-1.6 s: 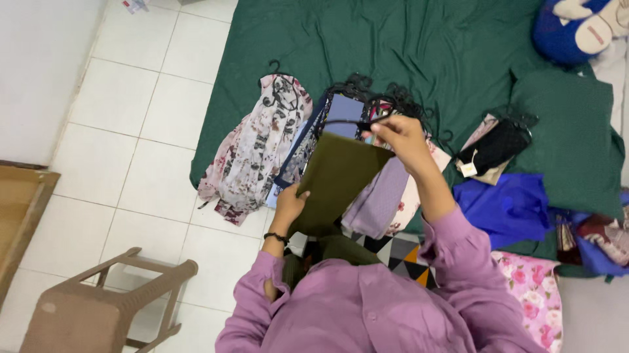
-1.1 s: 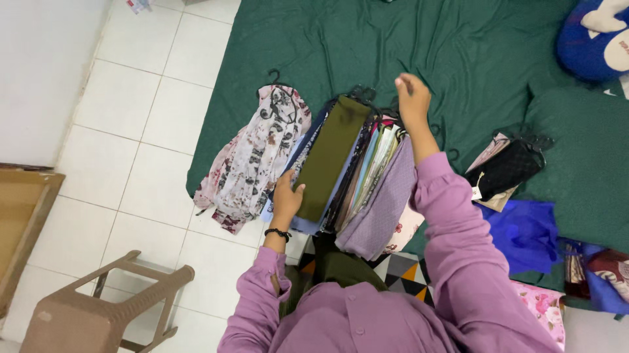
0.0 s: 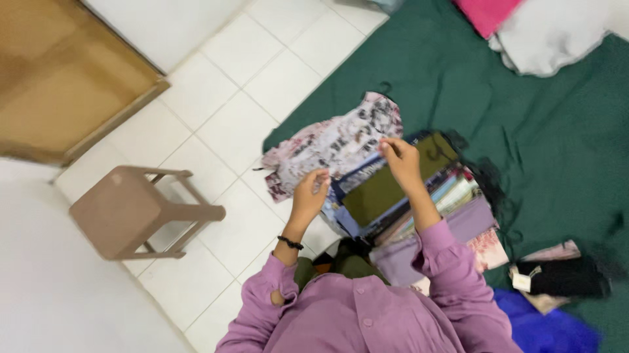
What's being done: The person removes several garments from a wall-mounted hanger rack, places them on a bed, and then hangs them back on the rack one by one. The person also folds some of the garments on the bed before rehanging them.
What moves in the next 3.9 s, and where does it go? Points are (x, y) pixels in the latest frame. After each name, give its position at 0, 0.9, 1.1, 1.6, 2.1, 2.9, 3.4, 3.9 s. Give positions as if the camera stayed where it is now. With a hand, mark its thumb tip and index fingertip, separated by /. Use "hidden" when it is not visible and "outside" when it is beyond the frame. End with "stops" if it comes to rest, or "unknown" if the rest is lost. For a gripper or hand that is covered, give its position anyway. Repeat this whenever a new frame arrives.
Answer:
left hand: (328, 180)/(326, 171) (40, 305)/(33, 297) outside outside outside outside outside unknown
right hand: (384, 143)/(380, 141) (50, 214)/(50, 219) outside outside outside outside outside outside

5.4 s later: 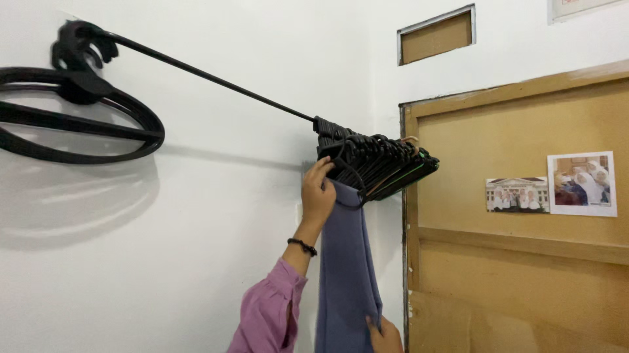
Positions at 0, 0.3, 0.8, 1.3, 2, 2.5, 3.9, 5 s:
periwinkle blue scarf on a ring hanger: (348, 270) outside outside outside hidden hidden hidden hidden
left hand: (326, 182)/(333, 165) (347, 252)/(352, 235) outside outside unknown
right hand: (368, 316)/(369, 312) outside outside unknown

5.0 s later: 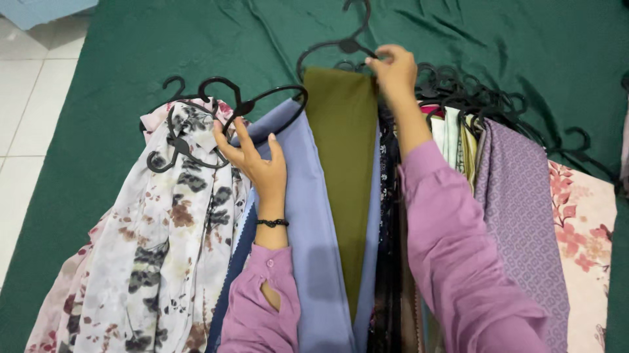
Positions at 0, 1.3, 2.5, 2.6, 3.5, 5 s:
olive green scarf on a ring hanger: (346, 172) (274, 290) stops
periwinkle blue scarf on a ring hanger: (310, 240) (310, 256) (329, 236) (326, 243) stops
white and pink floral scarves on ring hangers: (152, 240) (152, 240) (152, 240) (152, 240) (146, 243) (133, 285)
left hand: (271, 136)/(236, 116) (304, 151)/(252, 99) (278, 175)/(276, 165) (258, 167)/(253, 155) (165, 172)/(120, 162) (157, 160)/(163, 154)
right hand: (370, 62)/(379, 53) (407, 45)/(393, 49) (320, 132)/(330, 113) (318, 133)/(329, 111) (234, 104)/(235, 104) (264, 125)/(261, 111)

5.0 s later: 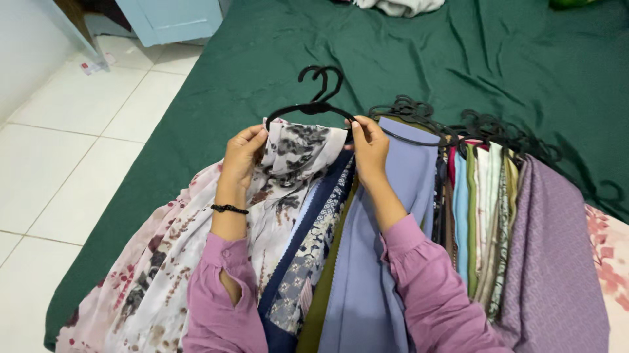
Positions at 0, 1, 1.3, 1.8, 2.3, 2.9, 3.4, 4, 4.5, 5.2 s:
white and pink floral scarves on ring hangers: (211, 230) (198, 255) (207, 230) (219, 205) (217, 213) (212, 213) (216, 193) (221, 209) (133, 200) outside
left hand: (265, 131)/(270, 129) (280, 127)/(288, 121) (320, 141)/(250, 99) (288, 143)/(249, 128) (243, 185)/(236, 166) (218, 209)/(221, 193) (232, 194)/(232, 187) (219, 209)/(215, 192) (87, 203)/(81, 203) outside
right hand: (355, 123)/(354, 112) (378, 97)/(373, 96) (392, 73)/(385, 79) (430, 0)/(416, 4) (389, 86)/(387, 82) (343, 131)/(350, 141) (353, 121)/(352, 129) (464, 63)/(452, 71) (386, 106)/(379, 113) (307, 95)/(298, 103)

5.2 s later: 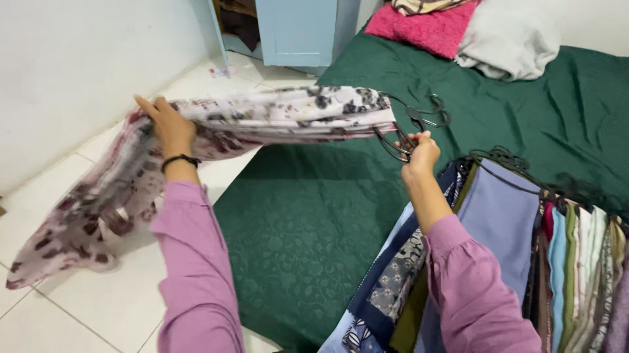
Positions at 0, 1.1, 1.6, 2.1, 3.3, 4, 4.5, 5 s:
white and pink floral scarves on ring hangers: (201, 132) (313, 147) (319, 147) (319, 147) (325, 156) (316, 134) stops
left hand: (180, 119)/(161, 94) (346, 173)/(337, 156) (345, 174)/(341, 160) (342, 177)/(341, 166) (400, 180)/(408, 163) (403, 146)/(403, 133) (456, 193)/(448, 176) (494, 230)/(476, 202)
right hand: (429, 131)/(419, 136) (421, 162)/(411, 164) (387, 175)/(399, 167) (461, 181)/(471, 174) (535, 227)/(560, 216) (531, 228)/(549, 218) (535, 229)/(550, 218) (539, 245)/(542, 241)

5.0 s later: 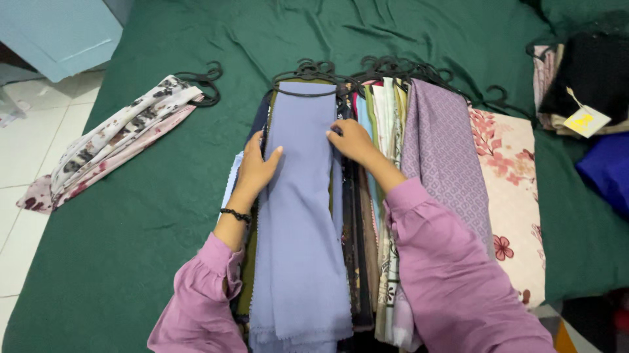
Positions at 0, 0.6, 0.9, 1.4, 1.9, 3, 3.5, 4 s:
periwinkle blue scarf on a ring hanger: (300, 211) (300, 211) (300, 211) (307, 193) (312, 193) (285, 185) (172, 183) (83, 187)
left hand: (280, 148)/(259, 130) (323, 167)/(308, 136) (329, 175)/(317, 147) (328, 173)/(316, 145) (331, 173)/(318, 144) (274, 201)/(272, 188) (112, 209)/(125, 209) (15, 211)/(25, 215)
right hand: (329, 135)/(334, 128) (346, 120)/(353, 108) (340, 90)/(343, 80) (336, 87)/(342, 79) (333, 73)/(330, 72) outside (305, 6)/(298, 12) (209, 59)/(205, 63)

